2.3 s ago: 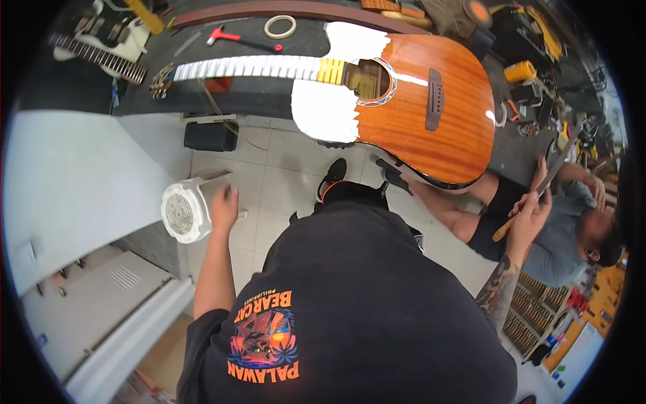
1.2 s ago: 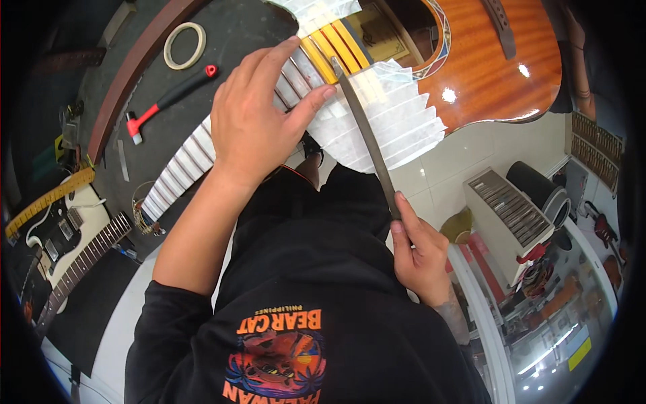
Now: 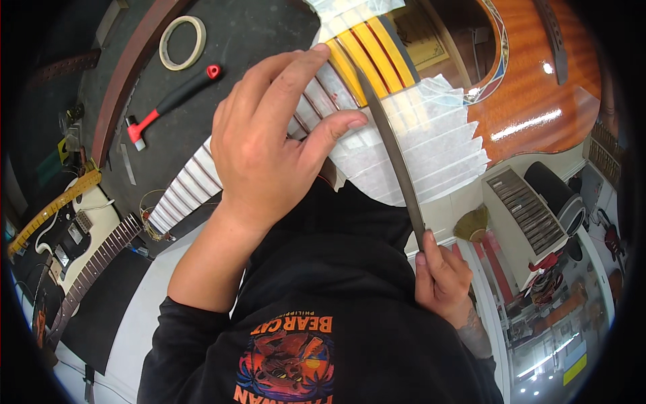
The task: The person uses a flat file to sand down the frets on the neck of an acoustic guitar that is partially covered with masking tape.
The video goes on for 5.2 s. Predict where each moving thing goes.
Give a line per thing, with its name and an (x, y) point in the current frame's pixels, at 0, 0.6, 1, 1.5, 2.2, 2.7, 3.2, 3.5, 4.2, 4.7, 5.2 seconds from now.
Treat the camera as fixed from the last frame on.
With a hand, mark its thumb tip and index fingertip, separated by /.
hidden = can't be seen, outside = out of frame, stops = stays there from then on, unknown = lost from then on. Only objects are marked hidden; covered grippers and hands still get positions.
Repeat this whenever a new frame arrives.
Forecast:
flat metal file: (400, 170) (395, 163) (389, 162) (382, 152) (419, 156) (408, 160) (401, 133) (395, 121) (363, 73) (352, 67) (368, 83)
left hand: (351, 118)/(316, 53) (352, 121)/(317, 57) (350, 123)/(310, 56) (348, 118)/(312, 51) (357, 108)/(328, 46) (353, 109)/(322, 44) (350, 112)/(319, 50) (353, 113)/(324, 49) (350, 110)/(318, 47) stops
right hand: (416, 253)/(423, 225) (419, 254)/(424, 225) (414, 249)/(418, 221) (410, 239)/(413, 205) (431, 248)/(436, 221) (426, 250)/(427, 223) (421, 226)/(421, 192) (420, 219)/(414, 181) (407, 184)/(395, 135) (403, 183)/(392, 133) (408, 195)/(400, 148)

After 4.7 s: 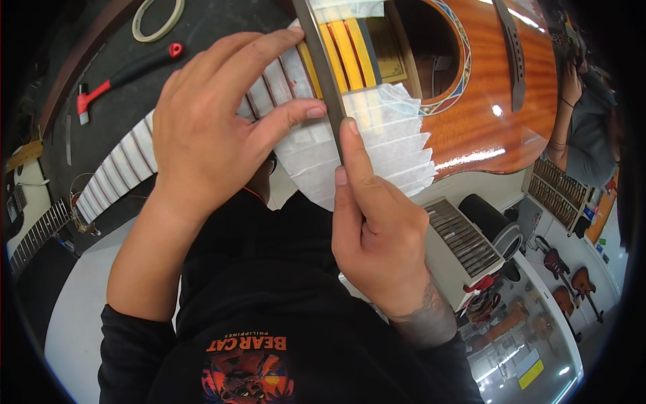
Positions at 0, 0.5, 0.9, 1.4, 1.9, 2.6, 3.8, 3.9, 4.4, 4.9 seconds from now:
flat metal file: (320, 67) (331, 85) (350, 165) (376, 157) (350, 145) (336, 119) (335, 72) (347, 109) (344, 105) (351, 127)
left hand: (305, 112)/(290, 40) (306, 108)/(294, 38) (306, 110)/(298, 42) (309, 102)/(304, 35) (315, 102)/(310, 35) (309, 102)/(304, 35) (306, 103)/(295, 45) stops
right hand: (349, 192)/(346, 137) (352, 205)/(352, 153) (360, 256)/(368, 225) (373, 251)/(383, 222) (364, 241)/(366, 205) (351, 220)/(354, 175) (352, 190)/(349, 136) (360, 215)/(359, 174) (361, 217)/(356, 173) (361, 232)/(359, 194)

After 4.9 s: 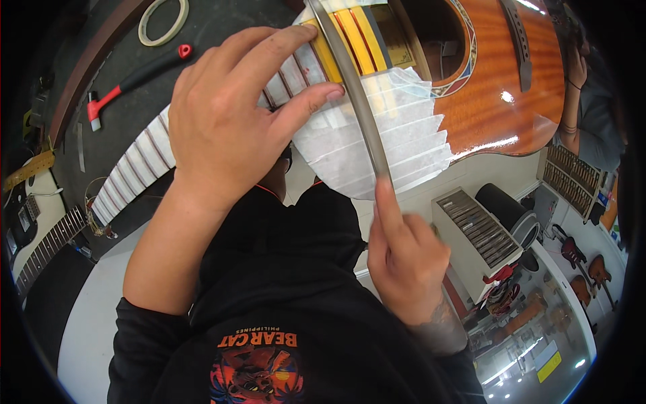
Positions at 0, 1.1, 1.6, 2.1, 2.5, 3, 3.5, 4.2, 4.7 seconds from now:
flat metal file: (364, 115) (380, 166) (380, 172) (373, 151) (358, 102) (356, 117) (345, 105) (371, 160) (376, 170)
left hand: (317, 92)/(304, 35) (323, 96)/(290, 31) (323, 96)/(290, 30) (324, 96)/(290, 29) (320, 96)/(285, 30) (320, 92)/(302, 27) (308, 96)/(296, 36) (311, 92)/(308, 37) (316, 91)/(311, 36)
right hand: (380, 220)/(377, 180) (386, 257)/(389, 227) (387, 261)/(389, 231) (385, 250)/(385, 216) (377, 214)/(373, 167) (377, 222)/(374, 174) (372, 218)/(369, 168) (383, 253)/(385, 218) (388, 255)/(389, 224)

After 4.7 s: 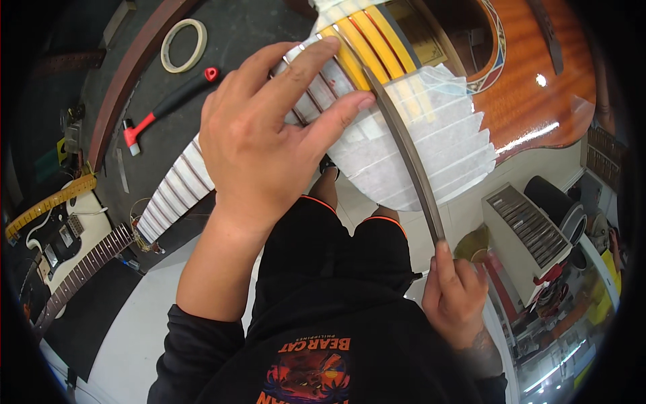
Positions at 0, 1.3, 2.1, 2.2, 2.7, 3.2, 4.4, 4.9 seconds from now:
flat metal file: (416, 174) (435, 171) (401, 107) (395, 100) (403, 119) (427, 155) (383, 92) (385, 98)
right hand: (434, 262)/(433, 231) (445, 266)/(447, 240) (431, 220)/(420, 180) (428, 213)/(415, 170) (431, 221)/(422, 183) (441, 243)/(439, 212) (427, 199)/(417, 155) (425, 210)/(416, 168)

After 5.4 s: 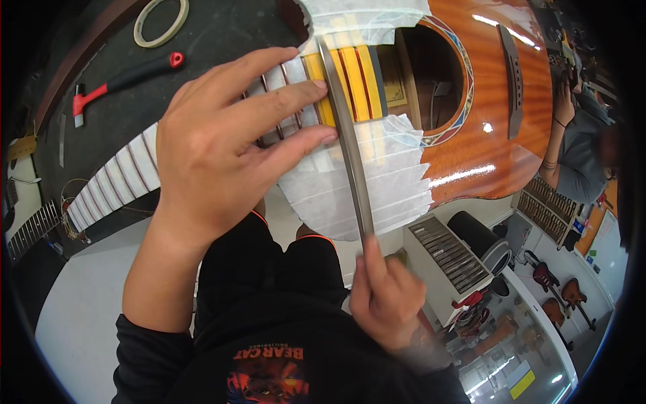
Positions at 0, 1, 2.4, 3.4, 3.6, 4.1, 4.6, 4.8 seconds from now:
flat metal file: (354, 170) (363, 203) (362, 201) (334, 142) (353, 206) (353, 200) (347, 195) (320, 109)
left hand: (302, 133)/(310, 86) (305, 125)/(311, 81) (305, 125)/(305, 77) (304, 143)/(302, 88) (301, 147)/(303, 91) unknown
right hand: (362, 262)/(366, 234) (367, 285)/(373, 266) (367, 291)/(376, 263) (350, 243)/(357, 196) (362, 284)/(368, 256) (362, 278)/(370, 245) (359, 274)/(367, 241) (345, 229)/(348, 179)

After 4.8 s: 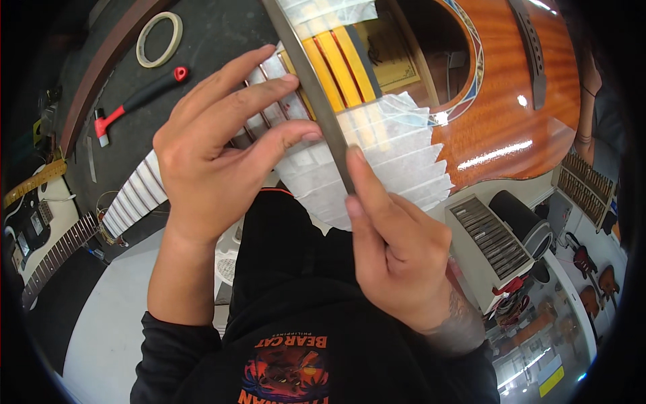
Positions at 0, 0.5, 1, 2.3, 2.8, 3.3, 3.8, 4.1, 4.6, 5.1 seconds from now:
flat metal file: (319, 99) (372, 193) (361, 168) (367, 122) (396, 190) (394, 180) (397, 191) (374, 92) (386, 93) (435, 182)
left hand: (303, 132)/(284, 79) (303, 121)/(292, 76) (305, 126)/(300, 84) (302, 115)/(288, 63) (308, 116)/(266, 28) (332, 107)/(317, 33) (337, 113)/(319, 43) (341, 116)/(311, 43) (341, 110)/(312, 41) (335, 109)/(310, 45)
right hand: (361, 220)/(355, 169) (387, 275)/(391, 252) (378, 255)/(378, 221) (387, 223)/(395, 181) (406, 271)/(416, 253) (406, 267)/(410, 249) (402, 274)/(403, 254) (394, 214)/(386, 173) (404, 210)/(400, 168) (412, 268)/(423, 253)

